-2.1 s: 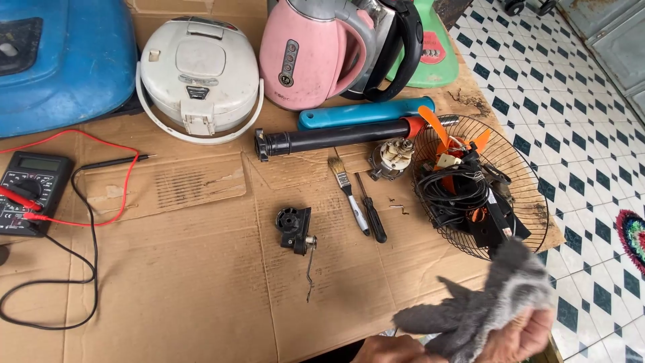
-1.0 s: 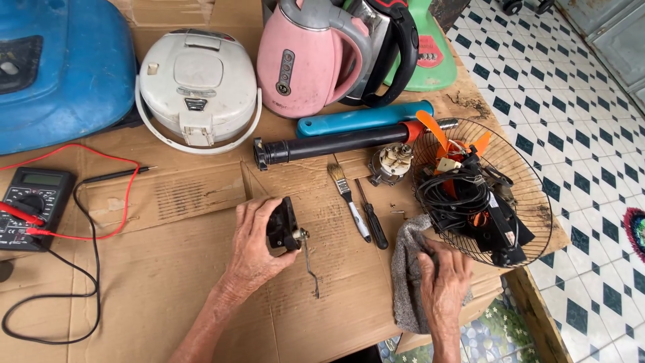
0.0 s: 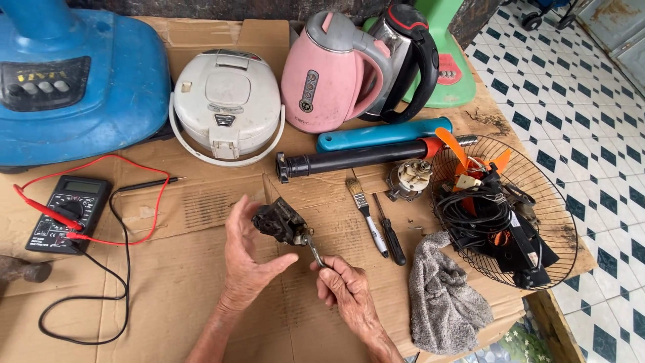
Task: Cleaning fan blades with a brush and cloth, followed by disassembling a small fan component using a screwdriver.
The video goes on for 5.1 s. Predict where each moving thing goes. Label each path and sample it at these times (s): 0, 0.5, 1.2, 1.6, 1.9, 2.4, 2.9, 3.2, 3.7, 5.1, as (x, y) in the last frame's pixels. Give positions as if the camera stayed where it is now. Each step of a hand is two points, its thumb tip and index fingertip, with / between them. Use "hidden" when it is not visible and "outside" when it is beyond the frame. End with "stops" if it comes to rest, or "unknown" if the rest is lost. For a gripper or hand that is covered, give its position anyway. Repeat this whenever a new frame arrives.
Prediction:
small black gearbox with metal arm: (282, 222) (264, 238) (271, 227) (272, 235) (269, 234) (271, 226) (293, 220) (289, 223) (303, 218) (307, 217)
left hand: (292, 257)/(247, 200) (247, 242)/(271, 209) (277, 247)/(265, 212) (256, 239)/(256, 209) (254, 238)/(257, 205) (247, 233)/(250, 207) (276, 251)/(255, 217) (285, 249)/(268, 220) (292, 253)/(275, 224) (303, 261)/(299, 240)
right hand: (322, 271)/(310, 270) (300, 282)/(297, 267) (305, 273)/(290, 280) (306, 278)/(301, 266) (304, 277)/(302, 266) (312, 269)/(297, 272) (325, 262)/(311, 270) (323, 263)/(311, 272) (321, 266)/(309, 273) (320, 270)/(313, 282)

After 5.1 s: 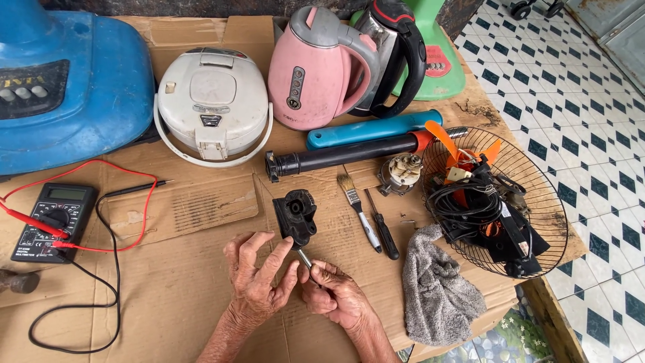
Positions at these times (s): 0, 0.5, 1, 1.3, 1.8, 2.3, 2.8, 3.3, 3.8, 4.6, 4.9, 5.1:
small black gearbox with metal arm: (296, 217) (293, 217) (346, 208) (615, 201) (534, 185) (526, 190) (526, 190) (526, 190) (526, 190) hidden hidden hidden
black fan housing with coiled power cord: (492, 219) (492, 219) (492, 219) (492, 219) (492, 219) (495, 214) (526, 208) (570, 200) (560, 191) (531, 199) (535, 205) (519, 205)
left hand: (295, 261)/(290, 240) (294, 259)/(290, 239) (294, 256)/(284, 234) (294, 255)/(290, 241) (300, 253)/(298, 244) (300, 253)/(299, 246) (302, 254)/(302, 247) (301, 254)/(301, 248) (303, 254)/(303, 250) stops
right hand: (313, 268)/(306, 281) (313, 267)/(306, 280) (352, 264)/(336, 273) (558, 261)/(533, 257) (557, 213)/(546, 227) (485, 242)/(519, 211) (522, 237)/(556, 212) (570, 227)/(583, 208) (577, 195)/(552, 183) (527, 228)/(563, 210) (532, 239)/(555, 210) (506, 242)/(539, 206)

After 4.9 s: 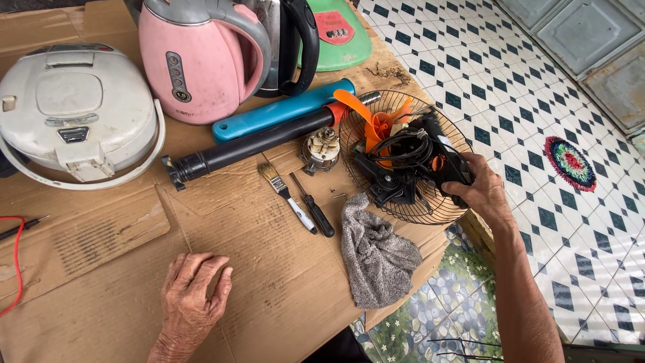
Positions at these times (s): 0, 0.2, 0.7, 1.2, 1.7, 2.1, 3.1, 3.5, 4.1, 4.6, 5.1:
black fan housing with coiled power cord: (434, 156) (421, 159) (402, 166) stops
orange three-blade fan propeller: (379, 126) (379, 126) (372, 126) (370, 122) (380, 121) (393, 107) (377, 102) (251, 225) (218, 241) (208, 247) (207, 251)
left hand: (227, 265)/(225, 260) (227, 265)/(225, 260) (223, 265)/(221, 259) (215, 265)/(213, 260) (217, 264)/(215, 258) (220, 263)/(218, 257) (208, 259)/(204, 245) (134, 260)/(97, 245) (229, 271)/(191, 253) (213, 293)/(179, 263) (208, 298)/(175, 262)
right hand: (443, 187)/(458, 155) (424, 195)/(445, 154) (382, 123)/(380, 114) (355, 117)/(355, 91) (375, 97)/(377, 74) (393, 91)/(411, 49) (380, 78)/(416, 39) (216, 234)/(195, 192) (170, 250)/(176, 211) (191, 207)/(194, 174) (294, 217)/(304, 201)

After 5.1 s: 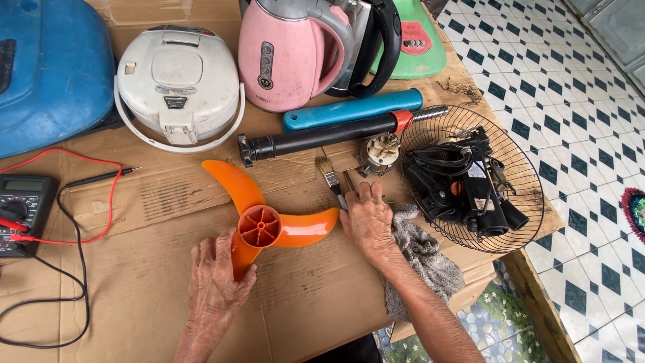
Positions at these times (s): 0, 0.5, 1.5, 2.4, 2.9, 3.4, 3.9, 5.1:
orange three-blade fan propeller: (259, 227) (264, 224) (302, 166) (289, 157) (297, 149) (304, 147) (306, 149) (293, 152)
small paintbrush with white handle: (338, 192) (365, 181) (389, 178) (320, 154) (321, 129) (346, 130) (339, 133) (357, 162)
left hand: (252, 270)/(231, 230) (260, 268)/(232, 233) (295, 209)/(278, 177) (287, 196)/(265, 167) (293, 187)/(272, 156) (301, 186)/(281, 155) (302, 189)/(282, 157) (295, 193)/(271, 164)
right hand: (341, 214)/(354, 200) (376, 196)/(386, 192) (404, 190)/(398, 178) (328, 156)/(324, 149) (324, 120)/(320, 123) (352, 118)/(347, 120) (341, 129)/(337, 127) (369, 158)/(365, 155)

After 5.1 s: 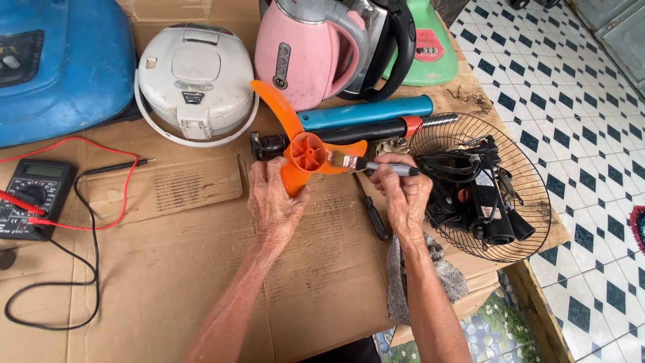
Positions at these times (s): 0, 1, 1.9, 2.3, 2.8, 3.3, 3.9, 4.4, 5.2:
orange three-blade fan propeller: (306, 152) (308, 148) (305, 171) (308, 219) (310, 236) (309, 240) (311, 245) stops
small paintbrush with white handle: (370, 164) (367, 155) (377, 144) (357, 174) (355, 188) (353, 178) (335, 205) (345, 212) (345, 195)
left hand: (306, 193)/(284, 163) (306, 190)/(283, 161) (301, 212)/(281, 182) (295, 258)/(283, 228) (292, 273)/(282, 239) (294, 275)/(286, 241) (291, 276)/(287, 241) stops
right hand: (382, 162)/(378, 159) (386, 153)/(380, 150) (386, 147)/(380, 141) (375, 168)/(368, 165) (362, 188)/(359, 198) (359, 178)/(354, 185) (351, 197)/(345, 194) (358, 212)/(351, 207) (363, 185)/(357, 182)

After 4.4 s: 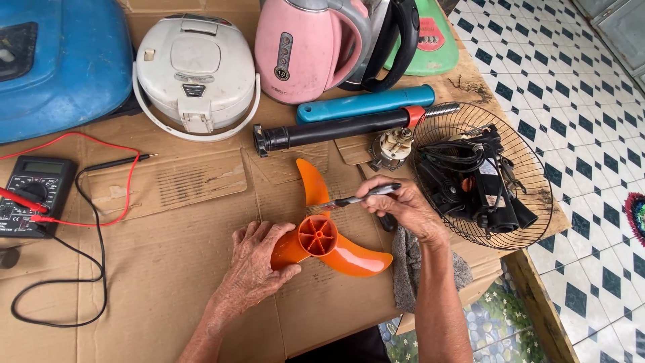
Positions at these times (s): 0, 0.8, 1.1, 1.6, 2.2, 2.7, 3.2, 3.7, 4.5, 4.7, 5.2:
small paintbrush with white handle: (352, 201) (351, 183) (348, 177) (358, 157) (360, 148) (354, 169) (371, 200) (343, 143) (366, 197) (362, 191) (353, 205)
left hand: (298, 266)/(293, 231) (297, 268)/(293, 233) (296, 268)/(293, 233) (296, 268)/(293, 232) (296, 268)/(293, 232) (296, 268)/(293, 231) (295, 269)/(293, 231) (297, 270)/(293, 232) (294, 269)/(292, 232) (295, 270)/(292, 231) (294, 259)/(280, 218)
right hand: (365, 200)/(358, 195) (369, 173)/(363, 170) (365, 167)/(359, 164) (367, 153)/(364, 149) (370, 141)/(364, 154) (367, 162)/(363, 165) (379, 189)/(374, 195) (351, 128)/(348, 135) (374, 185)/(371, 193) (370, 177)/(367, 184) (362, 206)/(356, 201)

